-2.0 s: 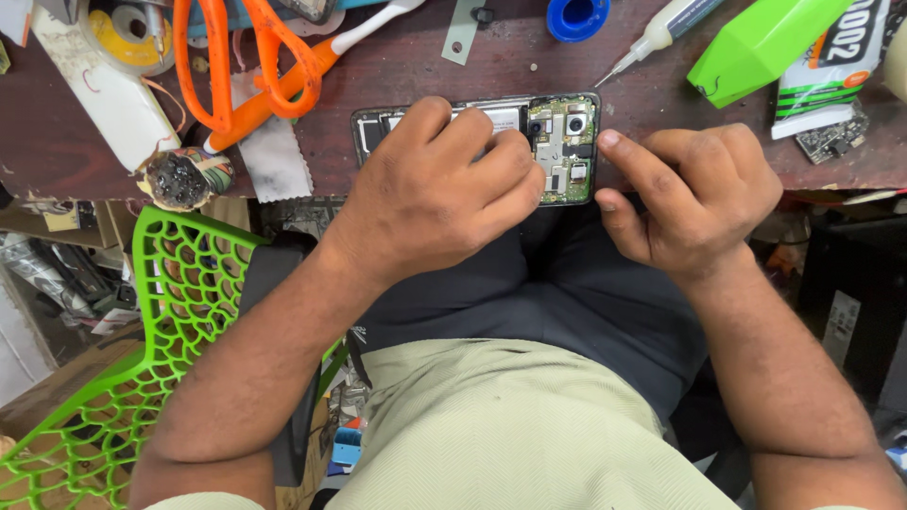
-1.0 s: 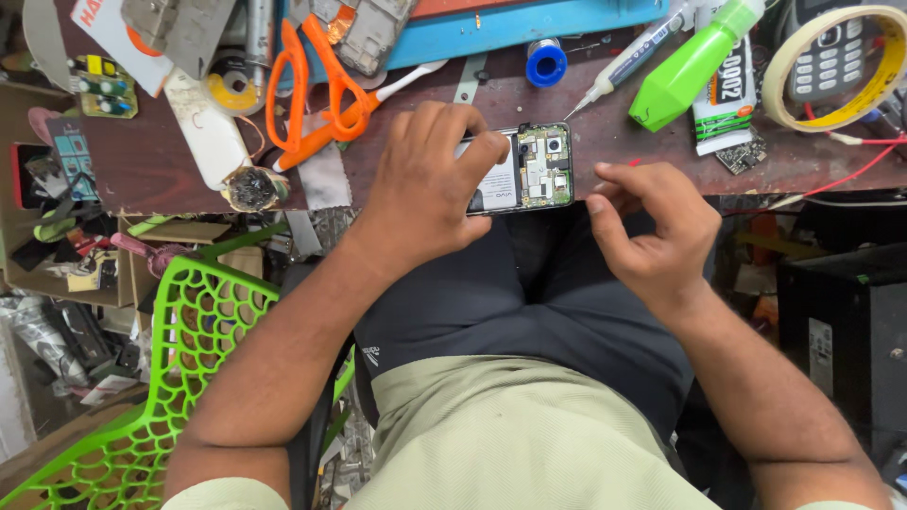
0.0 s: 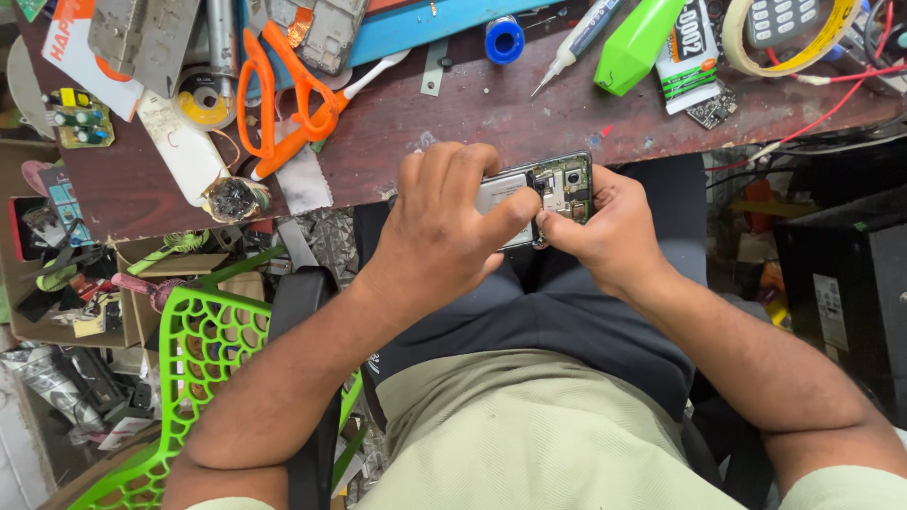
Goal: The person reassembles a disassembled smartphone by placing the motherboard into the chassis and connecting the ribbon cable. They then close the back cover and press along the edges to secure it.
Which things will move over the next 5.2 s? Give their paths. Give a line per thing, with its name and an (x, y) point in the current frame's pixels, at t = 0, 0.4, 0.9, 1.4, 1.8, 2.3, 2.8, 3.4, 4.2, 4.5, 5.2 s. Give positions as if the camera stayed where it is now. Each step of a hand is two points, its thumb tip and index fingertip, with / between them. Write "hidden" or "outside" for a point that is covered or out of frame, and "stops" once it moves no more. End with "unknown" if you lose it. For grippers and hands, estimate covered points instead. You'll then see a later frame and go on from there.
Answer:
smartphone with back cover removed: (499, 211) (516, 218) (527, 203) (539, 216) (527, 223) (530, 218) (527, 214) (540, 216) (536, 228) (540, 240) (541, 241)
left hand: (503, 233)/(532, 198) (529, 258)/(524, 155) (523, 201)/(517, 166) (522, 217)/(521, 185) (509, 220)/(509, 200) (518, 215)/(511, 192) (512, 211)/(511, 181) (505, 208)/(531, 168) (537, 235)/(540, 189) (542, 243)/(542, 204) (536, 238)/(536, 198)
right hand: (541, 213)/(541, 191) (551, 214)/(548, 198) (556, 224)/(563, 139) (545, 270)/(572, 182) (532, 276)/(558, 173) (539, 266)/(559, 166) (539, 256)/(561, 150) (569, 251)/(580, 146) (576, 227)/(599, 135) (564, 227)/(572, 157) (550, 225)/(560, 181)

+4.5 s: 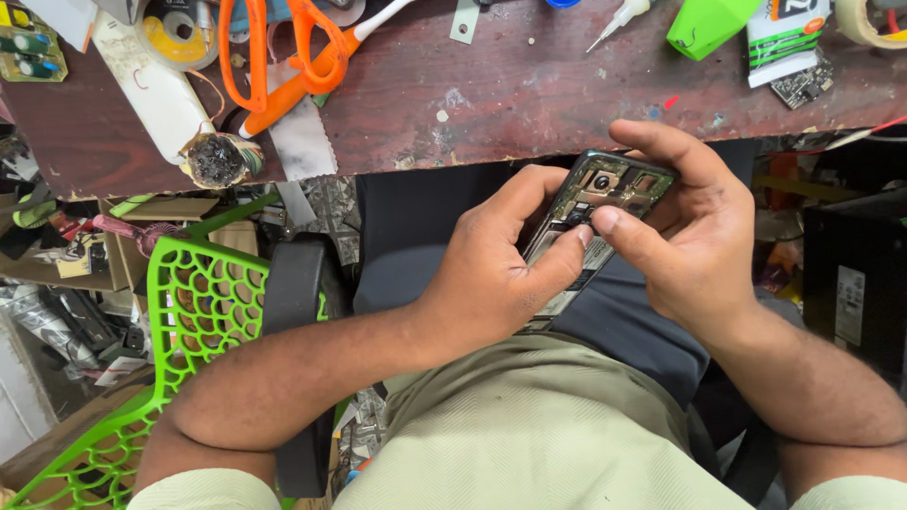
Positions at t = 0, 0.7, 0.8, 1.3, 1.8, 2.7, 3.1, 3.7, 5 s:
left hand: (581, 238)/(585, 190) (574, 232)/(578, 184) (576, 229)/(580, 180) (571, 230)/(574, 184) (572, 229)/(575, 184) (577, 238)/(577, 194) (571, 230)/(572, 183) (567, 223)/(564, 178) (568, 236)/(555, 196)
right hand: (604, 217)/(623, 134) (587, 211)/(603, 161) (593, 205)/(603, 149) (654, 225)/(627, 126) (657, 229)/(628, 134) (623, 246)/(627, 138) (651, 232)/(644, 147) (619, 239)/(629, 173) (605, 217)/(596, 187)

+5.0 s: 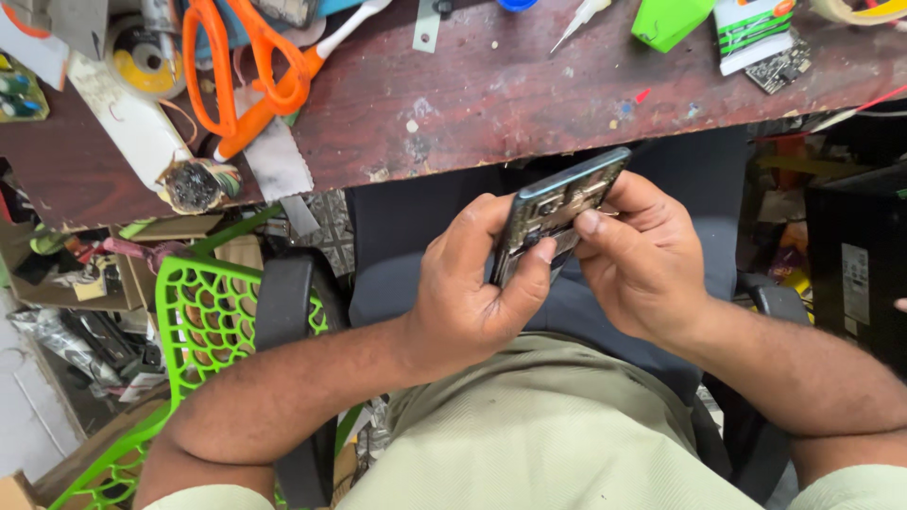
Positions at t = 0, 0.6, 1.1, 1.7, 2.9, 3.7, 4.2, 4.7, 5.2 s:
smartphone with back cover removed: (553, 231) (566, 254) (556, 265) (549, 267) (544, 208) (572, 195) (585, 192) (586, 174) (566, 240)
left hand: (546, 243)/(530, 204) (558, 253)/(557, 200) (524, 227)/(513, 229) (522, 218)/(507, 234) (497, 188)/(504, 171) (534, 212)/(525, 144) (530, 213)/(527, 166) (514, 195)/(530, 185) (524, 229)/(520, 201)
right hand: (588, 219)/(578, 190) (587, 210)/(589, 181) (573, 235)/(568, 204) (570, 230)/(564, 201) (566, 218)/(580, 116) (575, 260)/(558, 141) (619, 242)/(552, 150) (588, 245)/(596, 125) (589, 240)/(531, 240)

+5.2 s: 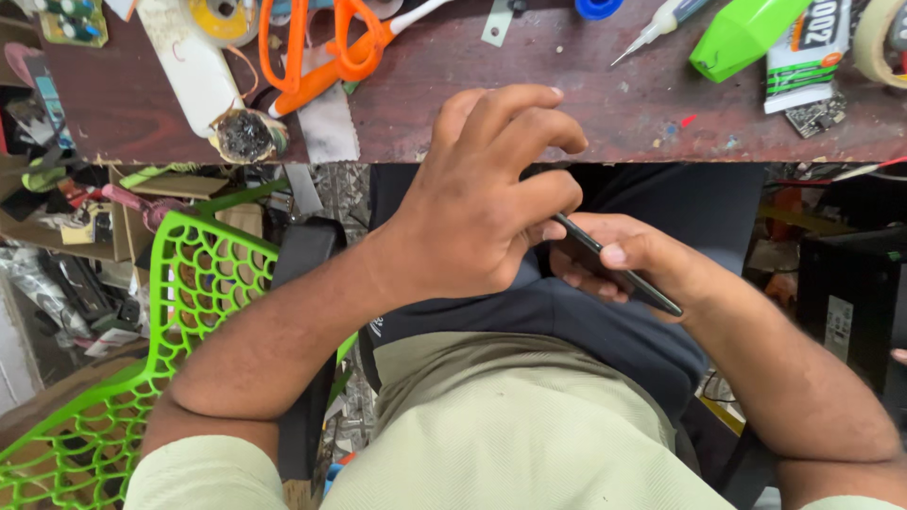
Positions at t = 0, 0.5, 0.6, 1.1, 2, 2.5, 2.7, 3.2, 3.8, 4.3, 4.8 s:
smartphone with back cover removed: (592, 252) (583, 255) (584, 255) (583, 255) (581, 255) (576, 246) (575, 243) (595, 219) (632, 112) (638, 222) (618, 245)
left hand: (558, 234)/(560, 206) (553, 232)/(548, 210) (552, 232)/(547, 210) (550, 234)/(545, 210) (552, 232)/(544, 211) (552, 227)/(545, 203) (547, 221)/(538, 192) (538, 196)/(546, 118) (572, 157)/(576, 137) (570, 247)/(577, 232) (560, 271)/(562, 257)
right hand: (614, 255)/(550, 249) (614, 246)/(559, 267) (614, 245)/(559, 268) (611, 242)/(561, 272) (610, 241)/(552, 267) (612, 231)/(537, 259) (617, 235)/(532, 256) (635, 268)/(542, 235) (616, 167)/(603, 120) (636, 284)/(632, 220) (609, 300)/(626, 221)

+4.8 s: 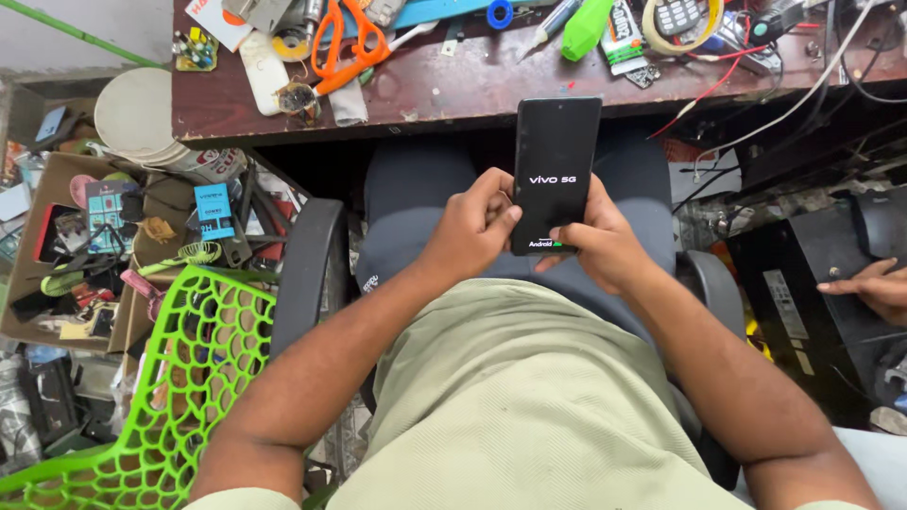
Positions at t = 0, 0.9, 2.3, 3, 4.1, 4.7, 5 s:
smartphone with back cover removed: (554, 178) (568, 176) (563, 183) (556, 190) (565, 202) (527, 216) (529, 219)
left hand: (517, 204)/(516, 194) (514, 226)/(510, 206) (504, 253)/(509, 243) (527, 210)/(517, 140) (536, 229)/(535, 159) (512, 175)/(490, 165) (503, 172)/(494, 170)
right hand: (561, 231)/(558, 170) (566, 239)/(570, 171) (572, 270)/(560, 180) (580, 268)/(557, 183) (608, 180)/(544, 200) (549, 246)/(529, 225) (551, 242)/(530, 223)

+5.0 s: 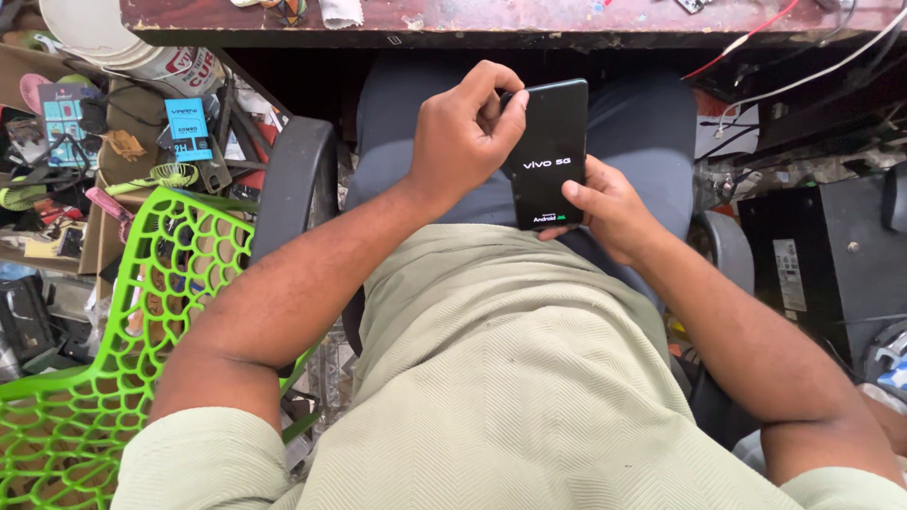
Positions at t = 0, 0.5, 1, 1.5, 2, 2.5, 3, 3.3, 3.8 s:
smartphone with back cover removed: (546, 157) (552, 156) (553, 157) (555, 153) (570, 139) (580, 128) (561, 107) stops
left hand: (524, 97)/(514, 93) (525, 103)/(525, 80) (532, 109)/(531, 85) (536, 117)/(534, 67) (543, 111)/(525, 76) (547, 123)/(538, 97) (544, 142)/(559, 95) (542, 142)/(551, 92) (550, 149)/(550, 92)
right hand: (566, 186)/(543, 164) (559, 198)/(548, 165) (557, 202)/(550, 163) (560, 205)/(552, 157) (574, 195)/(564, 144) (578, 187)/(574, 138) (550, 203)/(544, 145) (563, 201)/(541, 158) (563, 198)/(547, 159)

